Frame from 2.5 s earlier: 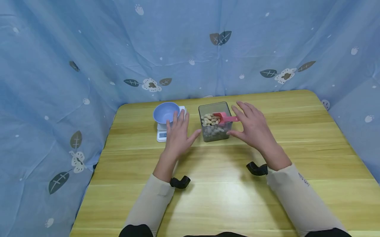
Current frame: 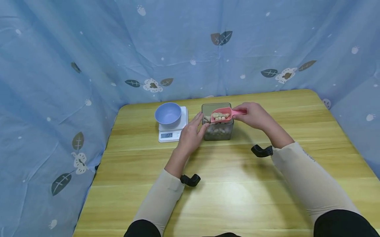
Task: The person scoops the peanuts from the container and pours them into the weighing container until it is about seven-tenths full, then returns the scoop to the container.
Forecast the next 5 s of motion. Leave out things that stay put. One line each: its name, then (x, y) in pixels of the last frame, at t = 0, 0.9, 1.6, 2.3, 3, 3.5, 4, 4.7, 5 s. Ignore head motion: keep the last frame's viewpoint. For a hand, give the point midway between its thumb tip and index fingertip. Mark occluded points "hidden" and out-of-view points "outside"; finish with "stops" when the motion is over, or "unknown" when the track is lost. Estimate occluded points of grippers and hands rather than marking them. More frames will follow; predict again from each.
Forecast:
pink plastic scoop: (225, 115) (212, 104) (184, 108) (181, 107) (202, 102) (221, 107) (222, 113) (213, 115) (214, 115)
scoopful of peanuts: (220, 117) (206, 106) (180, 111) (170, 118) stops
left hand: (204, 118) (158, 117) (158, 118) (159, 118) (162, 115) (196, 117) (203, 118) stops
right hand: (231, 115) (216, 104) (186, 108) (186, 106) (206, 103) (228, 109) (227, 110) (215, 116) (217, 116)

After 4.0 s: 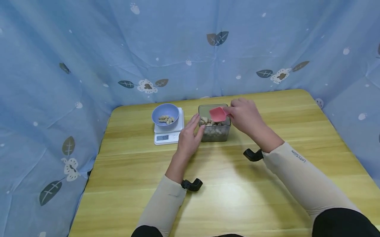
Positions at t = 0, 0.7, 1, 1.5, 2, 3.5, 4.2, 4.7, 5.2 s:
pink plastic scoop: (219, 114) (210, 117) (211, 116) (211, 118) (213, 118) (219, 116) (205, 103) (185, 105) (176, 110)
scoopful of peanuts: hidden hidden (204, 121) (203, 121) (204, 122) (210, 116) (197, 103) (179, 107) (174, 113)
left hand: (201, 120) (201, 120) (201, 120) (201, 120) (201, 120) (201, 120) (158, 117) (154, 118) (153, 119)
right hand: (224, 112) (212, 117) (214, 117) (213, 120) (216, 118) (225, 114) (210, 102) (189, 104) (179, 111)

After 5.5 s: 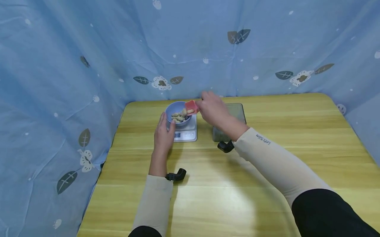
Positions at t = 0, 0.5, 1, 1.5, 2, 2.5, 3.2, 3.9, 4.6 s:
pink plastic scoop: (192, 107) (198, 103) (222, 103) (236, 110) (237, 114) (232, 118) (232, 117) stops
right hand: (196, 107) (201, 104) (229, 103) (242, 110) (242, 113) (237, 118) (236, 119) (236, 120) (236, 114)

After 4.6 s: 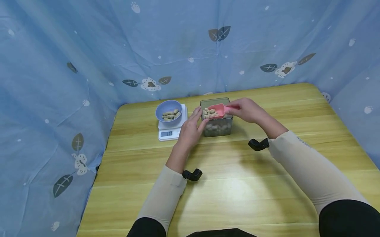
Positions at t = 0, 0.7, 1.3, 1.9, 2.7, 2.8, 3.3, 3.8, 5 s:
pink plastic scoop: (219, 111) (222, 105) (203, 98) (181, 101) (179, 103) (179, 101) (192, 101) (217, 100) (214, 114)
scoopful of peanuts: (210, 113) (216, 106) (195, 100) (175, 104) (171, 111) (171, 111) hidden hidden hidden
left hand: (204, 113) (200, 111) (158, 113) (157, 116) (157, 115) (157, 115) (164, 111) (198, 111) (203, 113)
right hand: (223, 110) (228, 104) (208, 98) (185, 102) (182, 101) (182, 101) (196, 102) (223, 102) (217, 117)

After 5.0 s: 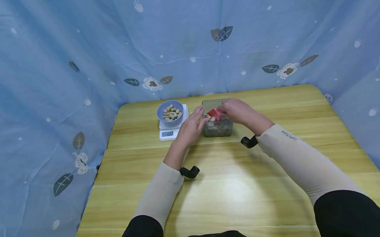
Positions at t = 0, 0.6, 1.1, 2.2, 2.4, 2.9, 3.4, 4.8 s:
pink plastic scoop: (215, 114) (218, 113) (222, 109) (215, 99) (207, 98) (184, 101) (175, 108) (219, 100)
scoopful of peanuts: hidden (212, 117) (212, 111) (207, 101) (198, 100) (176, 105) (170, 112) hidden
left hand: (205, 113) (204, 113) (204, 113) (173, 109) (161, 112) unknown
right hand: (218, 116) (219, 113) (228, 108) (222, 98) (212, 97) (188, 101) (177, 107) (226, 100)

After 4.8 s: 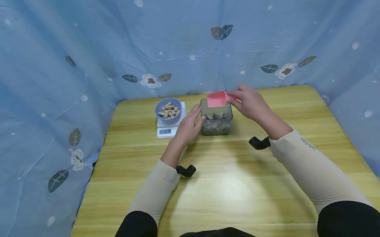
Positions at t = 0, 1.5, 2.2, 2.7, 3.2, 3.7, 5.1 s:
pink plastic scoop: (218, 99) (215, 111) (223, 106) (215, 97) (188, 98) (179, 103) (219, 106)
scoopful of peanuts: hidden (207, 114) (212, 109) (203, 99) (179, 102) (174, 107) hidden
left hand: (202, 110) (202, 111) (201, 110) (169, 108) (157, 113) (156, 112) (203, 112)
right hand: (225, 99) (219, 110) (228, 105) (221, 96) (193, 98) (180, 102) (226, 106)

